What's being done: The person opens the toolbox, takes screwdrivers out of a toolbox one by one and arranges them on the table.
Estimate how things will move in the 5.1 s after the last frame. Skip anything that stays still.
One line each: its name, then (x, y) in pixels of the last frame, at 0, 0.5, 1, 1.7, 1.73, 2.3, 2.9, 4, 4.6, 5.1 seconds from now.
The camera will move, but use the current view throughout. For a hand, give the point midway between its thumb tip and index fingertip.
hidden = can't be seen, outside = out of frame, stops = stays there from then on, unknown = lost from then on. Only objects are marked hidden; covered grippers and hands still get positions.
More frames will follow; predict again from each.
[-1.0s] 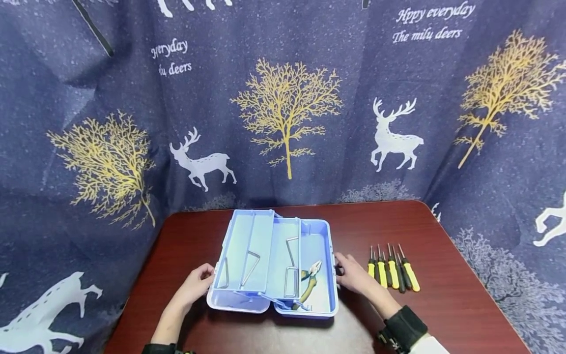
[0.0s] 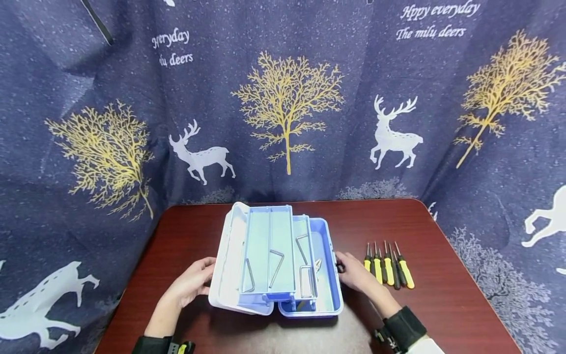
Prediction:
blue and white toolbox with pink handle: (279, 262) (284, 260) (292, 260) (297, 260) stops
left hand: (222, 264) (230, 261) (246, 255) (263, 251) (264, 251) (284, 254) (292, 257) (296, 259) (301, 260) (305, 275)
right hand: (332, 269) (331, 267) (334, 266) (332, 264) (332, 264) (334, 266) (331, 256) (329, 254) stops

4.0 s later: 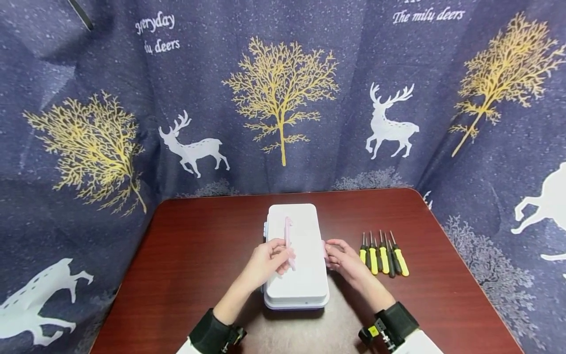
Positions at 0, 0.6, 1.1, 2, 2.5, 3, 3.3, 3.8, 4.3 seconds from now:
left hand: (292, 252) (296, 252) (301, 267) (302, 270) (300, 269) (280, 276) (273, 288) (275, 287) (261, 272)
right hand: (325, 246) (323, 246) (322, 246) (321, 246) (321, 246) (321, 223) (313, 211) (314, 214) (321, 215)

